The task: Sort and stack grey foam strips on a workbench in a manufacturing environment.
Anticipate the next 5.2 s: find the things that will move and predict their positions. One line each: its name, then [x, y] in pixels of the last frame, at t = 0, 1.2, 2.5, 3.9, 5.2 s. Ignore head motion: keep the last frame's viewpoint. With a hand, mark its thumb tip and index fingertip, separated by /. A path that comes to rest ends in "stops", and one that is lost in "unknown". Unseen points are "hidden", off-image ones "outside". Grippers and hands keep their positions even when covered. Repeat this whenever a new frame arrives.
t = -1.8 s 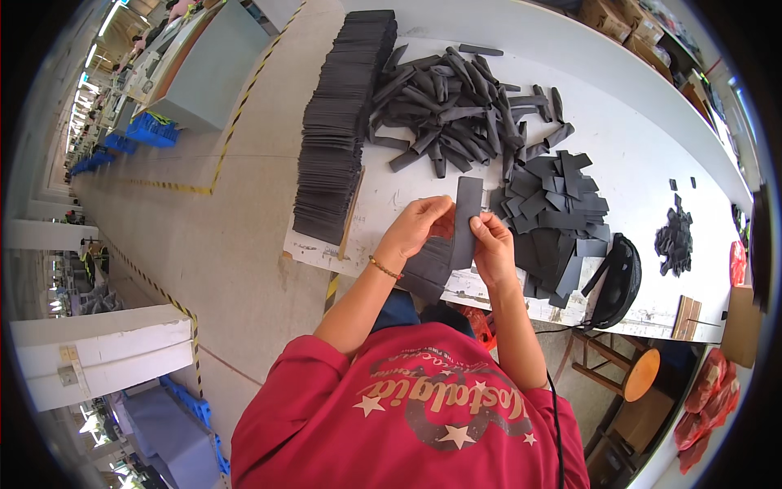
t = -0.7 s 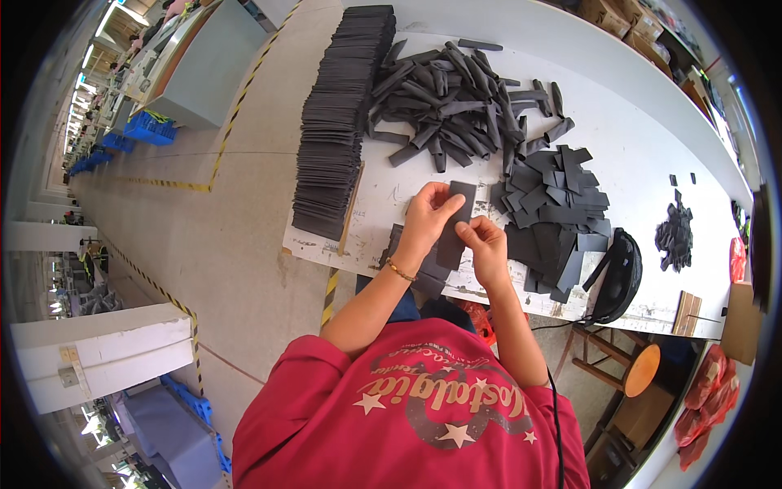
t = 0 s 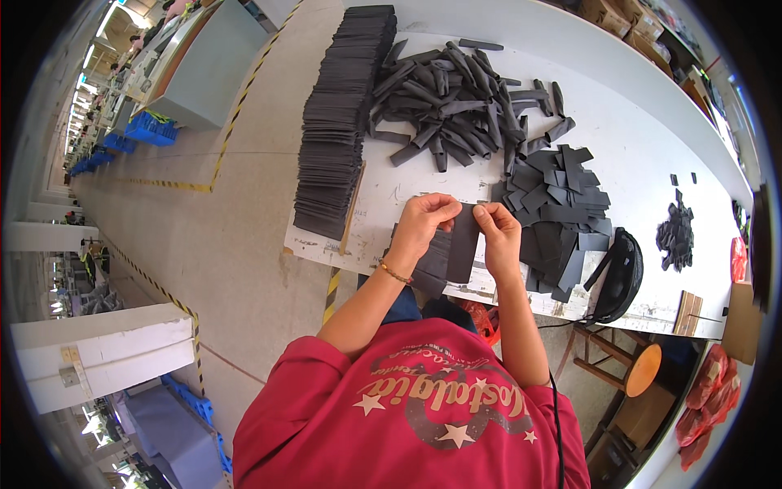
grey fabric sleeve strip: [463, 242] [446, 250] [440, 227] [441, 221] [441, 221]
grey fabric sleeve strip: [407, 153] [407, 153] [407, 153] [416, 177] [435, 185]
flat dark foam insert: hidden hidden hidden [537, 205] [479, 209]
left hand: [458, 203]/[458, 208] [465, 213]/[468, 214] [419, 219]/[419, 222] [423, 186]/[428, 180] [447, 196]/[452, 176]
right hand: [479, 209]/[476, 214] [474, 223]/[468, 208] [474, 227]/[472, 232] [540, 212]/[545, 195] [470, 223]/[482, 195]

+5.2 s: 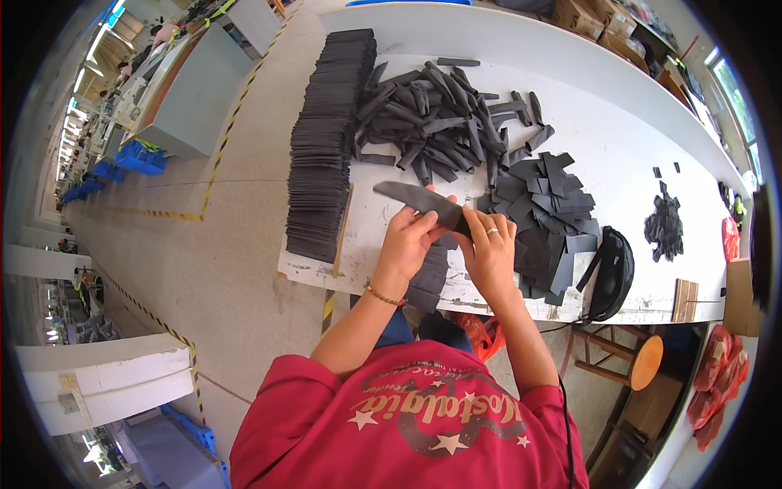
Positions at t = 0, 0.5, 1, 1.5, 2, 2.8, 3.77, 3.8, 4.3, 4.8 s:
grey fabric sleeve strip: [422, 202] [399, 211] [397, 216] [397, 206] [394, 206] [406, 220] [422, 221] [425, 224] stops
grey fabric sleeve strip: [376, 159] [376, 159] [376, 159] [376, 159] [376, 159] [376, 159] [376, 159] [376, 159] [375, 164] [371, 177]
left hand: [434, 212]/[438, 193] [432, 209]/[445, 205] [430, 212]/[445, 207] [417, 197]/[433, 188] [414, 196]/[431, 186] [378, 195]/[385, 189] [393, 195]/[396, 197] [397, 201]/[399, 203] [367, 161]/[366, 176] [372, 176]/[368, 174]
right hand: [458, 236]/[467, 208] [440, 251]/[448, 237] [447, 253]/[452, 240] [447, 243]/[451, 236] [441, 238]/[445, 229] [448, 221]/[454, 221] [454, 218]/[457, 220] [454, 221]/[457, 222] [493, 221]/[498, 221] [524, 216]/[531, 218]

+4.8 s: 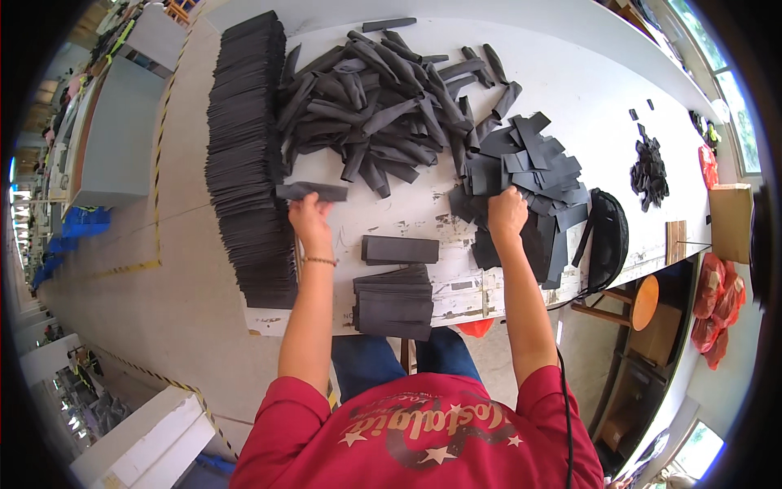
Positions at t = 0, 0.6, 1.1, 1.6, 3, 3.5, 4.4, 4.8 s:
grey fabric sleeve strip: [312, 192] [340, 238] [406, 243] [382, 250] [383, 299] [387, 303] [375, 305] [386, 308]
flat dark foam insert: hidden hidden [523, 224] [478, 264] [444, 293] hidden hidden hidden
left hand: [311, 194]/[307, 192] [347, 226]/[353, 228] [396, 220]/[417, 218] [390, 234]/[391, 227] [414, 264]/[435, 253] [424, 266]/[446, 253] [389, 268]/[412, 245] [378, 267]/[403, 244]
right hand: [500, 195]/[508, 196] [500, 223]/[509, 214] [522, 228]/[539, 224] [474, 287]/[491, 267] [442, 302]/[453, 289] [450, 304]/[460, 294] [443, 295]/[449, 288] [463, 276]/[463, 270]

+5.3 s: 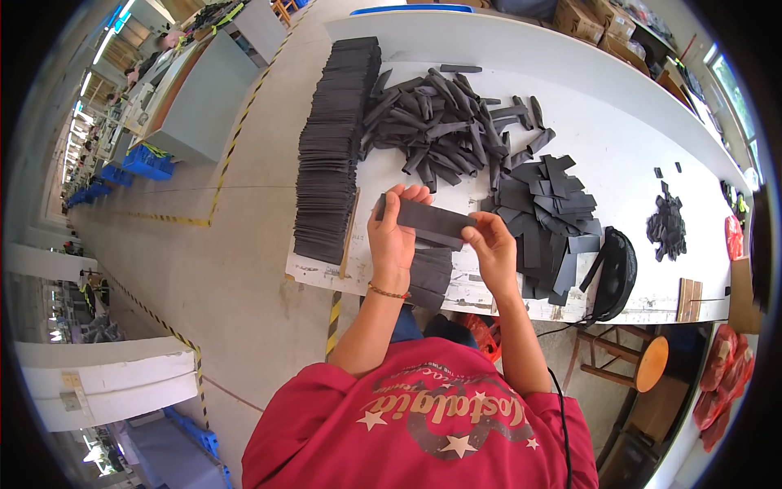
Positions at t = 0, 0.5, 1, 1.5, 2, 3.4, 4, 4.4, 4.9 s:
grey fabric sleeve strip: [426, 220] [421, 215] [416, 216] [419, 216] [428, 212] [445, 201] [436, 236] [433, 237] [433, 230]
left hand: [393, 192]/[405, 185] [406, 192]/[424, 188] [398, 190]/[416, 185] [400, 189]/[417, 184] [386, 188]/[395, 179] [443, 219]/[445, 223] [413, 224]/[412, 225] [415, 228]/[404, 224] [417, 224]/[414, 211]
right hand: [467, 228]/[469, 232] [455, 231]/[453, 246] [453, 228]/[450, 243] [463, 222]/[459, 227] [467, 233]/[474, 229] [466, 229]/[461, 226] [461, 244]/[464, 238] [456, 242]/[467, 237] [455, 235]/[464, 230]

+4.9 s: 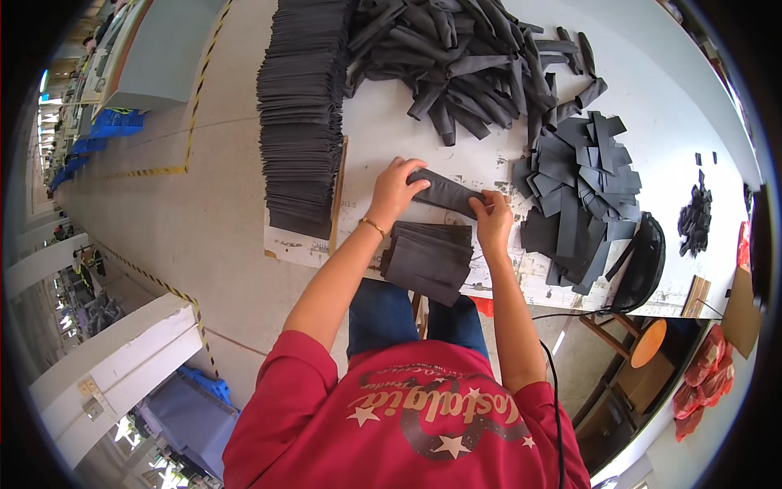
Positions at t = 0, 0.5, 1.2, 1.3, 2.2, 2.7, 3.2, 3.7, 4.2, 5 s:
grey fabric sleeve strip: [426, 99] [426, 99] [426, 99] [426, 99] [438, 147] [446, 155] [461, 159] [478, 175] [445, 173] [449, 175]
flat dark foam insert: hidden hidden hidden hidden [566, 207] [521, 221] [510, 209] [528, 211] hidden hidden
left hand: [425, 184]/[421, 167] [427, 182]/[426, 165] [442, 168]/[440, 173] [436, 136]/[435, 140] [434, 154]/[435, 154] [451, 155]/[459, 150] [462, 158]/[475, 151] [484, 175]/[495, 161] [480, 171]/[504, 178] [468, 163]/[493, 157]
right hand: [473, 200]/[484, 194] [479, 199]/[489, 188] [499, 197]/[500, 194] [552, 198]/[553, 197] [561, 222]/[563, 220] [514, 239]/[535, 226] [521, 228]/[531, 213] [518, 221]/[534, 204] [488, 231]/[505, 215] [503, 231]/[511, 230]

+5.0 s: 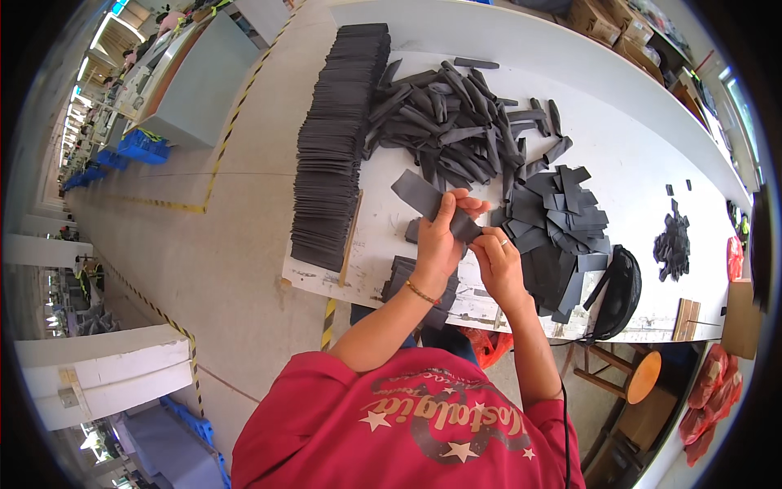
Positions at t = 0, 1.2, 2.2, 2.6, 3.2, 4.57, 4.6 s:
grey fabric sleeve strip: [435, 205] [415, 193] [438, 238] stops
grey fabric sleeve strip: [432, 166] [432, 166] [432, 166] [432, 171] [419, 187] [504, 238] [506, 238]
left hand: [446, 193]/[464, 192] [415, 179]/[438, 174] [418, 179]/[413, 181] [429, 174]/[426, 177] [415, 203]/[422, 196] [502, 243]/[505, 240] [504, 242]/[507, 239]
right hand: [475, 246]/[480, 242] [498, 222]/[487, 221] [484, 246]/[490, 244] [532, 231]/[536, 213] [530, 237]/[532, 232] [619, 242]/[615, 232] [616, 243]/[614, 235]

